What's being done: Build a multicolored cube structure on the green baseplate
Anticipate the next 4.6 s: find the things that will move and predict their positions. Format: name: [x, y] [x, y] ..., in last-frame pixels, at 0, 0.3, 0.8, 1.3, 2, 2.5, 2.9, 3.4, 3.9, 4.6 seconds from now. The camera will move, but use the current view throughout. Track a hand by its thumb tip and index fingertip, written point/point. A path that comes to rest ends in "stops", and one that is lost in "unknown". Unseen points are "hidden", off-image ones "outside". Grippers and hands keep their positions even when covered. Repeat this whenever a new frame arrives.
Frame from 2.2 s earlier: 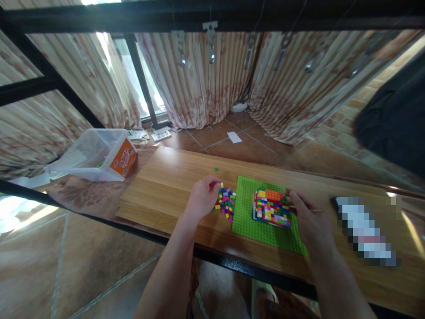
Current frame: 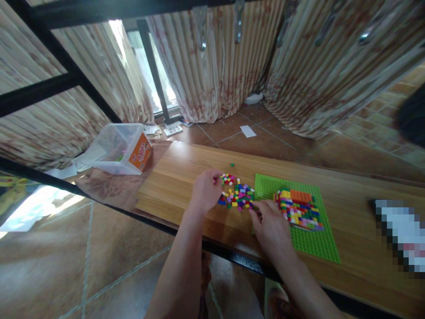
left hand: [218, 180]/[224, 178] [207, 170]/[210, 168] [211, 177]/[216, 180] [219, 180]/[223, 183] [220, 181]/[225, 183] [222, 182]/[225, 185] [230, 183]/[230, 195] [214, 169]/[215, 179] [215, 170]/[214, 180] [220, 175]/[220, 185]
right hand: [253, 209]/[249, 205] [250, 205]/[246, 201] [251, 205]/[245, 201] [243, 202]/[239, 199] [243, 202]/[238, 197] [242, 203]/[238, 202] [242, 198]/[239, 198] [234, 193]/[226, 190] [231, 195]/[228, 196] [240, 192]/[237, 193]

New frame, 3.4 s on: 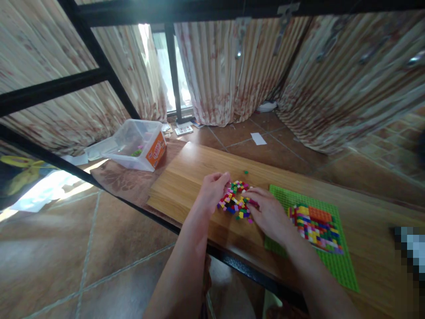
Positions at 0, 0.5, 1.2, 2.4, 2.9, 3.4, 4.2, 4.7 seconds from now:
left hand: [231, 175]/[231, 185] [232, 176]/[231, 186] [236, 181]/[235, 191] [243, 187]/[240, 202] [227, 172]/[226, 182] [235, 177]/[239, 190] [231, 174]/[232, 182] [261, 195]/[255, 208]
right hand: [248, 202]/[239, 197] [243, 202]/[240, 203] [254, 200]/[250, 202] [247, 200]/[242, 200] [244, 219]/[239, 218] [247, 201]/[244, 201] [254, 207]/[256, 211] [258, 201]/[256, 205]

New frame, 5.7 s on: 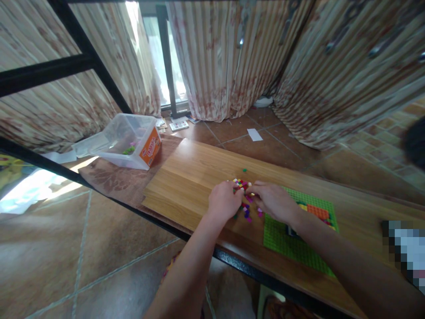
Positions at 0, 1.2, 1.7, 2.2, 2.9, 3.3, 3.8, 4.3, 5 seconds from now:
handful of small yellow bricks: hidden [236, 194] [234, 191] [228, 188] [219, 184] [216, 180] [222, 184] [234, 192] [223, 185]
left hand: [242, 191]/[242, 193] [239, 179]/[245, 187] [239, 183]/[241, 185] [257, 184]/[251, 194] [222, 172]/[225, 176] [219, 170]/[224, 175] [227, 175]/[229, 178] [240, 174]/[246, 189] [225, 172]/[233, 182]
right hand: [253, 197]/[248, 199] [251, 179]/[244, 179] [251, 182]/[249, 184] [251, 184]/[247, 182] [249, 191]/[245, 193] [239, 181]/[236, 181] [246, 184]/[244, 187] [250, 186]/[246, 188] [251, 195]/[248, 197]

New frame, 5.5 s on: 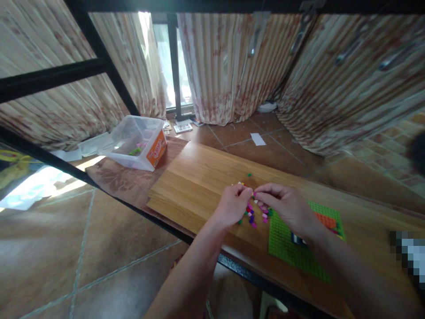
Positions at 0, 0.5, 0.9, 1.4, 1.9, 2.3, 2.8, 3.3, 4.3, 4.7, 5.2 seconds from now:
handful of small yellow bricks: [227, 188] [226, 187] [223, 187] [229, 190] [237, 191] [244, 196] [241, 197] [220, 186] [226, 187] [225, 187] [228, 190]
left hand: [253, 191]/[250, 202] [232, 178]/[232, 183] [227, 175]/[230, 179] [235, 180]/[234, 186] [253, 187]/[252, 196] [256, 197]/[257, 204] [242, 180]/[248, 189] [219, 173]/[223, 178] [232, 179]/[233, 182] [232, 179]/[233, 179] [230, 177]/[236, 185]
right hand: [254, 195]/[252, 196] [255, 206]/[253, 210] [241, 185]/[239, 184] [247, 190]/[248, 193] [253, 192]/[252, 195] [263, 191]/[259, 189] [248, 187]/[244, 187] [239, 187]/[237, 187] [250, 201]/[244, 203] [242, 202]/[241, 204] [242, 187]/[238, 190]

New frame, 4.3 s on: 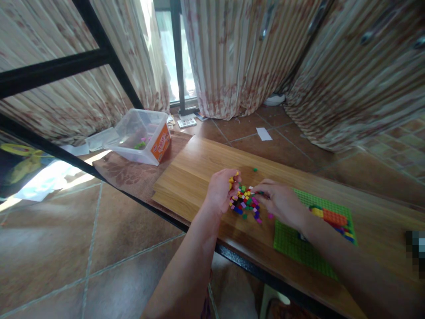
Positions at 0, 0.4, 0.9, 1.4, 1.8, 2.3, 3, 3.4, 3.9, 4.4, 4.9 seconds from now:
handful of small yellow bricks: [232, 182] [231, 182] [234, 185] [234, 184] [234, 183] [231, 183] [227, 182] [226, 182] [231, 185] [222, 180] [223, 181]
left hand: [238, 173]/[239, 176] [238, 173]/[239, 174] [235, 171]/[241, 179] [235, 170]/[239, 179] [234, 170]/[239, 178] [230, 169]/[235, 176] [227, 168]/[231, 174] [227, 167]/[230, 173] [230, 168]/[235, 176] [222, 167]/[225, 171] [225, 168]/[227, 171]
right hand: [256, 196]/[249, 198] [248, 197]/[246, 199] [248, 182]/[244, 184] [251, 192]/[249, 193] [249, 192]/[252, 196] [248, 185]/[244, 187] [245, 198]/[244, 200] [238, 194]/[234, 196] [245, 181]/[240, 179] [239, 194]/[237, 194] [232, 198]/[233, 203]

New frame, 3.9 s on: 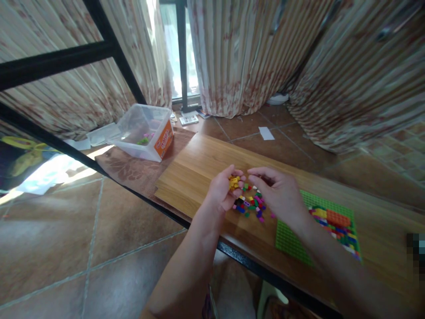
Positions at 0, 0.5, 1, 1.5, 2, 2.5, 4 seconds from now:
handful of small yellow bricks: [234, 183] [225, 177] [227, 179] [227, 179] [227, 180] [230, 180] [248, 183]
left hand: [233, 165]/[238, 173] [226, 165]/[228, 169] [228, 165]/[230, 169] [228, 165]/[230, 169] [228, 166]/[231, 170] [228, 167]/[233, 172] [265, 181]/[265, 188]
right hand: [249, 179]/[244, 177] [241, 192]/[239, 192] [234, 196]/[235, 200] [240, 196]/[236, 200] [242, 193]/[240, 196] [251, 187]/[246, 189] [265, 181]/[266, 185]

